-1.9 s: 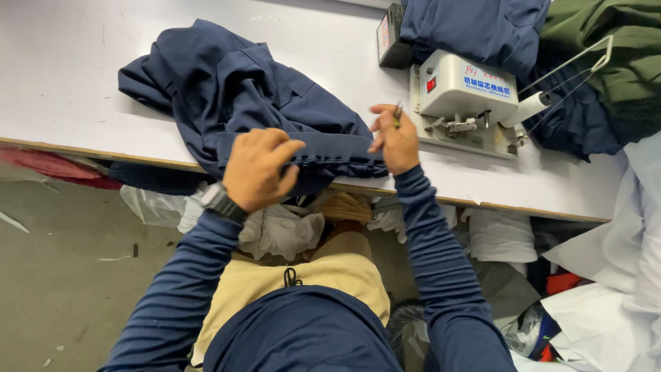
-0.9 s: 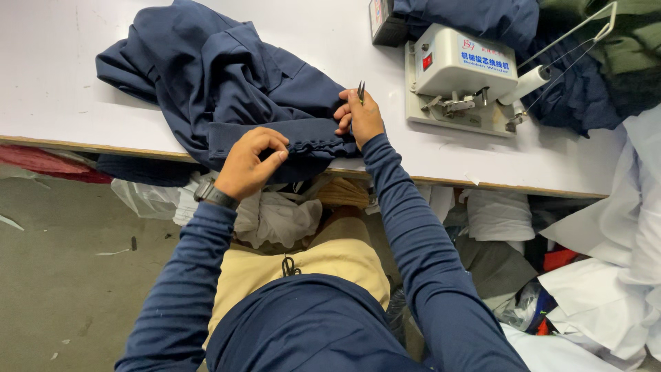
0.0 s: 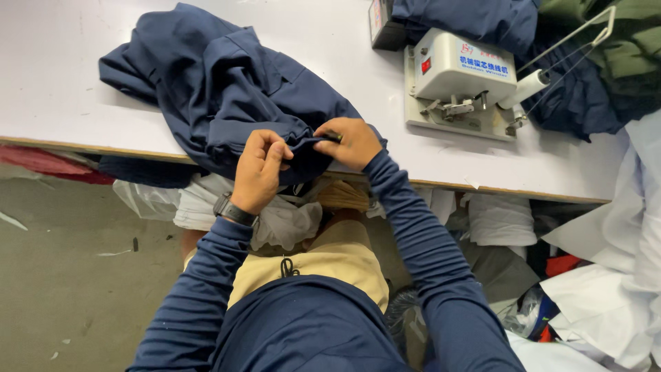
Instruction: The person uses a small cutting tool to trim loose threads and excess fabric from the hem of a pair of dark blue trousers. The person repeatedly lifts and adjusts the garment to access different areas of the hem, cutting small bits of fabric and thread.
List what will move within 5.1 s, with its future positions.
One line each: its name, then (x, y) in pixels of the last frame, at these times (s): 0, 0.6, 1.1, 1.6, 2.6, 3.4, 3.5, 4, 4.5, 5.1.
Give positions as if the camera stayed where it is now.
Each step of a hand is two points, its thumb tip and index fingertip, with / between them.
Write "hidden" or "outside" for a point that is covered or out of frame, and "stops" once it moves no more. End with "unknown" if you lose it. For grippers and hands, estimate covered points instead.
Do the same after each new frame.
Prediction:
dark blue trousers: (232, 95) (241, 95) (237, 95) (238, 94) (242, 89) (244, 84) (242, 82) (248, 85) (243, 91) (252, 96)
small thread snips: (330, 136) (331, 115) (344, 142) (355, 125) (356, 137) (379, 152) (384, 149) (379, 142) (406, 143) (330, 135)
left hand: (281, 142)/(283, 141) (306, 136)/(306, 124) (300, 139)/(300, 135) (294, 132)/(299, 122) (272, 156)/(255, 122) (277, 146)/(272, 136) (287, 138)/(285, 131) (295, 135)/(291, 131) (294, 138)/(287, 135) (296, 156)/(293, 155)
right hand: (316, 145)/(316, 133) (308, 126)/(315, 133) (330, 153)/(332, 134) (336, 125)/(335, 129) (347, 144)/(349, 123) (355, 146)/(358, 125) (362, 142)/(366, 120) (380, 137)/(367, 114) (387, 141)/(398, 126) (322, 142)/(326, 123)

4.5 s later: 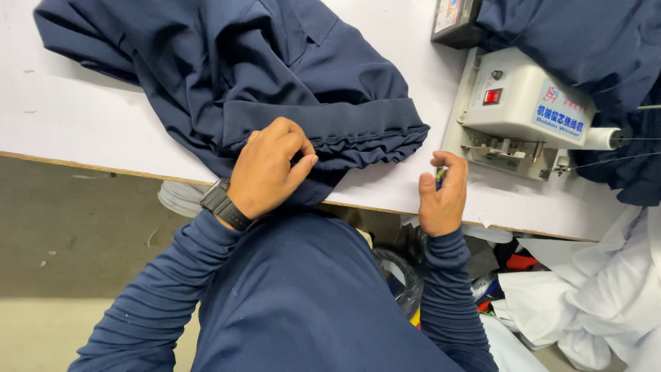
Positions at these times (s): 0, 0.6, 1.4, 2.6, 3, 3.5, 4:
dark blue trousers: (253, 77) (265, 86) (264, 84) (265, 85) (260, 78) (260, 76) (258, 81)
small thread snips: (440, 178) (358, 164) (331, 153) (351, 153) (374, 147) (364, 155) (345, 148)
left hand: (313, 160)/(306, 155) (312, 182)/(308, 178) (313, 182)/(310, 177) (201, 204)/(191, 193) (315, 148)/(308, 152) (283, 186)/(280, 186) (299, 183)/(282, 179)
right hand: (419, 170)/(436, 151) (345, 169)/(356, 147) (334, 159)/(337, 142) (347, 158)/(351, 137) (364, 151)/(373, 137) (353, 162)/(365, 141) (329, 163)/(342, 128)

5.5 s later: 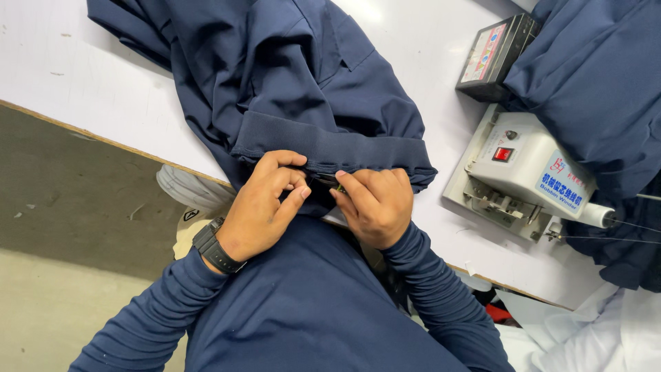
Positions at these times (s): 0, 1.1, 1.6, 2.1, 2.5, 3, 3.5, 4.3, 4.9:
dark blue trousers: (284, 91) (282, 84) (282, 84) (296, 102) (292, 99) (292, 78) (273, 66) (266, 62) (266, 66)
small thread snips: (333, 183) (389, 171) (460, 182) (428, 216) (414, 189) (439, 188) (408, 163) (376, 158) (379, 169)
left hand: (304, 189)/(301, 186) (209, 222)/(212, 208) (309, 200)/(312, 183) (326, 184)/(341, 154) (321, 182)/(336, 152) (422, 193)/(427, 174) (376, 173)/(385, 163) (338, 144)/(341, 138) (349, 157)/(349, 155)
right hand: (334, 189)/(341, 173) (385, 175)/(397, 159) (450, 183)/(457, 170) (416, 207)/(418, 199) (403, 186)/(399, 183) (426, 179)/(423, 184) (396, 159)/(388, 165) (369, 165)/(381, 143) (378, 179)/(387, 157)

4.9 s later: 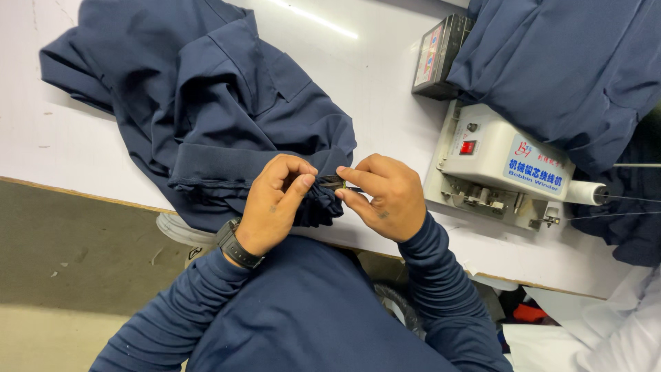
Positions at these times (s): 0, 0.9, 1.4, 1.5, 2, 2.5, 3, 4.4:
dark blue trousers: (212, 107) (213, 107) (214, 108) (213, 108) (212, 107) (213, 108) (214, 108) (234, 120)
small thread snips: (337, 183) (344, 185) (347, 200) (349, 209) (350, 173) (354, 184) (360, 215) (447, 213)
left hand: (308, 176)/(309, 174) (313, 188)/(314, 171) (308, 182)/(308, 158) (306, 180)/(309, 160) (313, 201)/(312, 183) (316, 203)/(314, 197) (330, 211)/(330, 206) (242, 245)/(244, 243)
right hand: (339, 193)/(341, 170) (335, 194)/(343, 174) (337, 210)/(343, 189) (343, 220)/(347, 196) (352, 181)/(349, 164) (347, 191)/(348, 173) (358, 221)/(367, 202) (435, 217)/(439, 205)

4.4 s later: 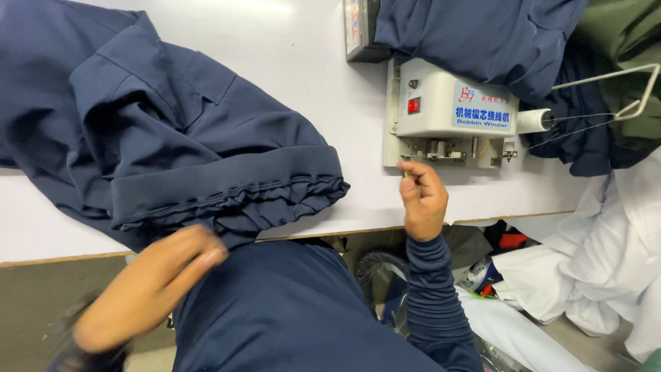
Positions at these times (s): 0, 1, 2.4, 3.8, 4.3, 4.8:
dark blue trousers: (160, 134) (173, 135) (143, 131) stops
small thread snips: (406, 173) (361, 169) (334, 185) (231, 189) (232, 187) (266, 168)
left hand: (208, 261)/(211, 258) (117, 240)/(98, 220) (224, 199)/(217, 196) (223, 193)/(216, 189) (224, 193)/(215, 190) (107, 243)/(98, 256)
right hand: (396, 180)/(398, 167) (348, 170)/(349, 157) (319, 190)/(320, 169) (240, 197)/(244, 184) (240, 193)/(249, 185) (266, 178)/(258, 159)

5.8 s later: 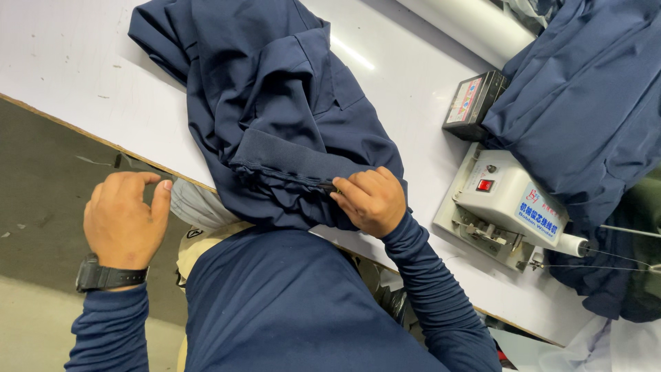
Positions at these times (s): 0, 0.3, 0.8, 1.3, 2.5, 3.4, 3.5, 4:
dark blue trousers: (284, 110) (284, 110) (281, 111) (283, 108) (271, 116) stops
small thread snips: (328, 186) (360, 186) (407, 220) (433, 190) (389, 150) (360, 167) (360, 170) (372, 169)
left hand: (168, 183)/(155, 185) (210, 181)/(217, 155) (237, 167)/(259, 146) (251, 103)/(242, 94) (323, 162)/(318, 159) (347, 189)/(337, 174) (350, 188)/(338, 173) (333, 165)/(328, 167)
right hand: (335, 194)/(337, 180) (356, 193)/(366, 177) (394, 231)/(407, 197) (423, 192)/(417, 187) (377, 153)/(375, 140) (351, 181)/(345, 175) (351, 182)/(347, 177) (363, 179)/(358, 172)

